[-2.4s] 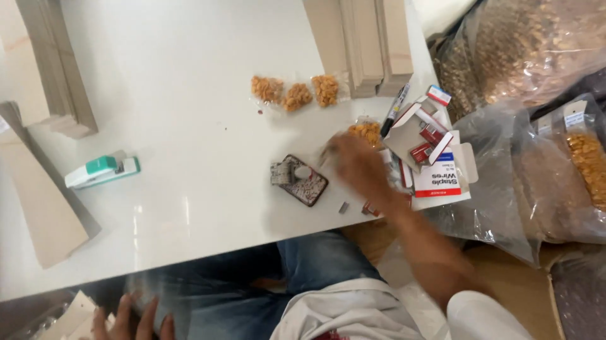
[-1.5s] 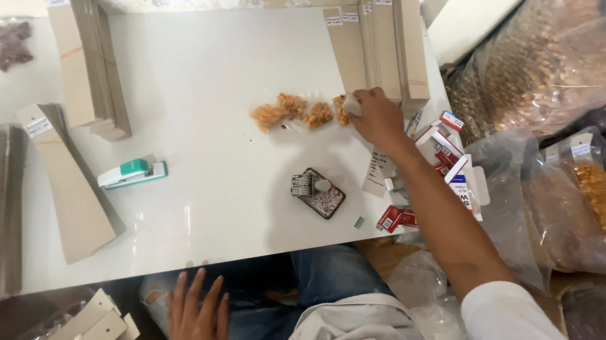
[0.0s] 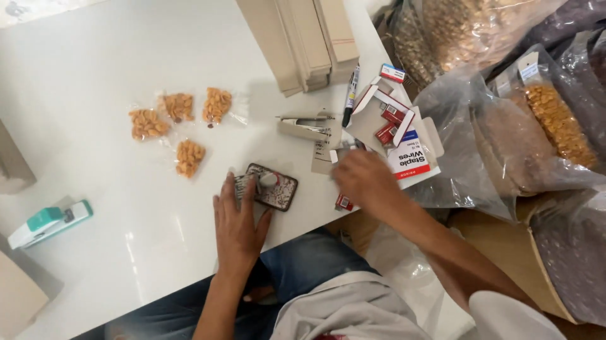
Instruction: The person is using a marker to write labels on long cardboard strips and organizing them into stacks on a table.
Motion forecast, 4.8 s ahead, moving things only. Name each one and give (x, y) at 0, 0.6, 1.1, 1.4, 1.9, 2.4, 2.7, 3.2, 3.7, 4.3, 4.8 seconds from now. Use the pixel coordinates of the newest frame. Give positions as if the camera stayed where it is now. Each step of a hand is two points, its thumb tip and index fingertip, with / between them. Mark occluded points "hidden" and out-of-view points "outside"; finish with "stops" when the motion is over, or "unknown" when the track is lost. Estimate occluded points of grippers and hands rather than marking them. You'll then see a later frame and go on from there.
ink pad tin: (272, 187) (277, 169) (301, 144) (388, 7) (373, 23) (361, 36) stops
date stamp: (254, 182) (266, 175) (289, 130) (379, 0) (365, 12) (353, 22) (353, 22) (353, 22) hidden hidden hidden
orange snack packet: (177, 106) (177, 106) (177, 106) (177, 106) (177, 106) (177, 106) (177, 106) (157, 97) (174, 96) stops
thin bundle of cardboard strips: (14, 293) (14, 293) (14, 293) (14, 293) (14, 293) (14, 293) (14, 293) (14, 293) (14, 293) outside outside
left hand: (270, 209)/(253, 175) (262, 212)/(241, 177) (231, 218)/(216, 201) (229, 217)/(216, 202) (224, 212)/(213, 199) (224, 214)/(212, 200) (225, 216)/(211, 203) (223, 218)/(209, 206) (71, 255)/(10, 261) (8, 313)/outside (84, 257)/(35, 254)
right hand: (335, 180)/(338, 178) (272, 199)/(260, 168) (298, 149)/(288, 117) (369, 21)/outside (350, 19)/outside outside (205, 54)/(198, 42) (178, 100)/(180, 74) (236, 244)/(228, 224) (240, 236)/(236, 222) (239, 236)/(237, 223)

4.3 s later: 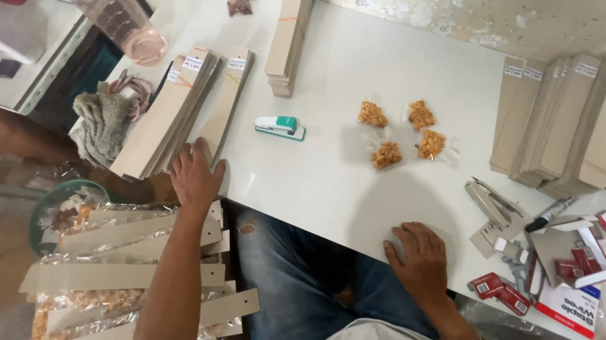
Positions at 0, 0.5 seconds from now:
left hand: (222, 161)/(199, 140) (283, 166)/(267, 142)

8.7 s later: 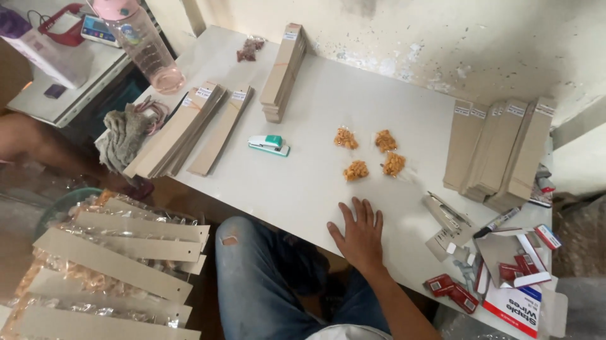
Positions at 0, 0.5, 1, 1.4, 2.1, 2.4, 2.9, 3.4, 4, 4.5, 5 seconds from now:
thick bundle of cardboard strips: (174, 130) (174, 130) (174, 130) (174, 130) (174, 130) (174, 130) (175, 121) (270, 179) (312, 225) (313, 233) (287, 254)
red rubber band: hidden hidden (196, 102) hidden hidden hidden hidden (281, 152) (312, 206) (324, 224) (342, 237)
right hand: (330, 224)/(341, 206) (330, 227)/(341, 208) (330, 229)/(340, 209) (330, 230)/(340, 210) (332, 229)/(342, 210) (330, 225)/(339, 206) (330, 225)/(339, 205) (309, 195)/(315, 175) (318, 230)/(330, 199) (337, 208)/(336, 208) (373, 215)/(372, 221)

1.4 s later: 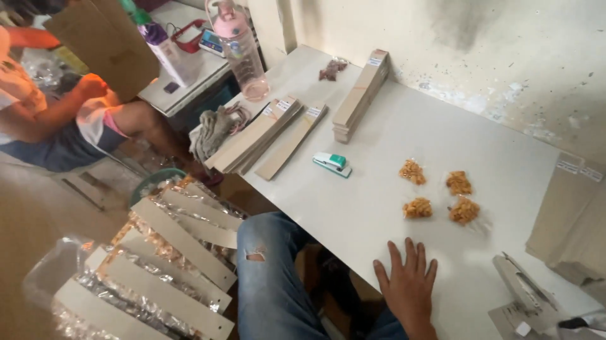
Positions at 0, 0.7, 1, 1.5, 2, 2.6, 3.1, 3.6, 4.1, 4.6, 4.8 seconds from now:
thick bundle of cardboard strips: (251, 135) (251, 135) (251, 135) (255, 126) (327, 198) (359, 252) (359, 262) (328, 274) (320, 269) (316, 291) (315, 286)
red rubber band: hidden hidden hidden hidden (342, 173) (362, 233) (370, 256) (388, 275) (338, 286) (356, 178) (361, 148)
left hand: (57, 321)/(53, 295) (134, 201)/(135, 189) (252, 151)/(241, 131) (250, 134)/(249, 124) (315, 214)/(312, 196) (380, 239)/(374, 222) (376, 273)/(373, 225) (350, 290)/(368, 250) (333, 283)/(338, 243) (329, 291)/(332, 272) (324, 290)/(323, 274)
right hand: (376, 263)/(392, 244) (379, 262)/(394, 246) (378, 257)/(392, 241) (378, 257)/(392, 239) (362, 222)/(372, 203) (363, 260)/(384, 232) (389, 244)/(388, 244) (428, 262)/(426, 269) (366, 287)/(362, 288) (366, 162)/(372, 155) (349, 166)/(352, 158)

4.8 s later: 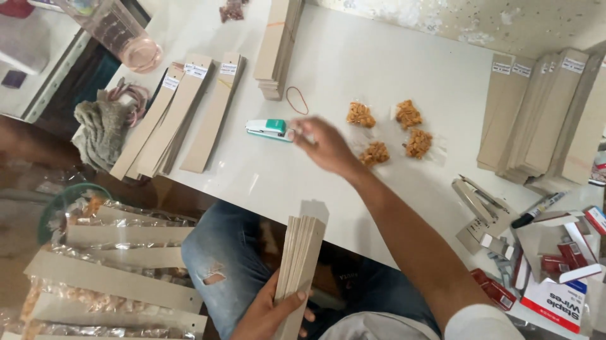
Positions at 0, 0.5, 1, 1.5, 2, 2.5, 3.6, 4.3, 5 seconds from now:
thick bundle of cardboard strips: (294, 283) (304, 217) (330, 192) (337, 195) (318, 189) (314, 185) stops
small red staple box: (499, 295) (499, 295) (499, 295) (499, 295) (499, 295) (499, 295) (506, 296) (503, 295) (504, 281)
left hand: (306, 286)/(299, 261) (324, 216)/(362, 198) (328, 202)/(335, 177) (330, 197)/(333, 186) (339, 200)/(332, 177) (333, 195)/(327, 169) stops
right hand: (292, 135)/(293, 122) (372, 216)/(361, 191) (374, 207)/(407, 175) (400, 208)/(419, 181) (422, 233)/(419, 223) (371, 220)/(369, 209) (482, 308)/(494, 270) (510, 305)/(503, 284) (560, 231)/(548, 267)

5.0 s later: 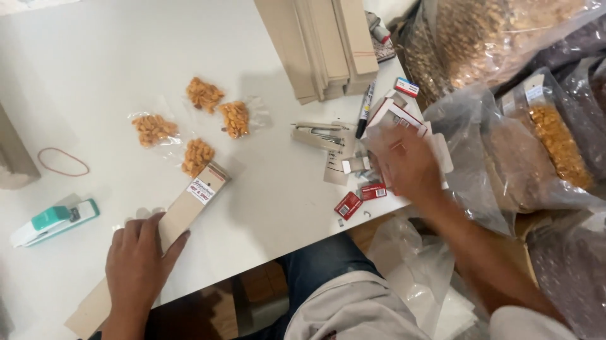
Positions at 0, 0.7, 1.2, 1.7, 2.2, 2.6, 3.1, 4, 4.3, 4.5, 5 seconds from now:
ink pad tin: (383, 48) (374, 30) (363, 33) (208, 245) (193, 262) stops
date stamp: (378, 28) (373, 23) (365, 23) (238, 211) (293, 191) (297, 209) (297, 197) (256, 221) (272, 219) stops
thick bundle of cardboard strips: (150, 248) (147, 251) (145, 253) (149, 254) (153, 254) (159, 252) (163, 252) (191, 252) (187, 255) stops
left hand: (185, 237)/(158, 215) (181, 233)/(156, 215) (180, 234)/(154, 217) (180, 243)/(156, 222) (183, 244)/(160, 222) (191, 242)/(168, 220) (192, 240)/(168, 220) (218, 243)/(194, 221) stops
right hand: (373, 136)/(383, 172) (370, 44)/(373, 17) (366, 65)/(383, 7) (256, 237)/(244, 201) (293, 172)/(282, 159) (301, 209)/(307, 201) (300, 216)/(301, 199) (250, 226)/(250, 215) (263, 221)/(263, 211) (259, 224)/(261, 216) (261, 224)/(265, 219)

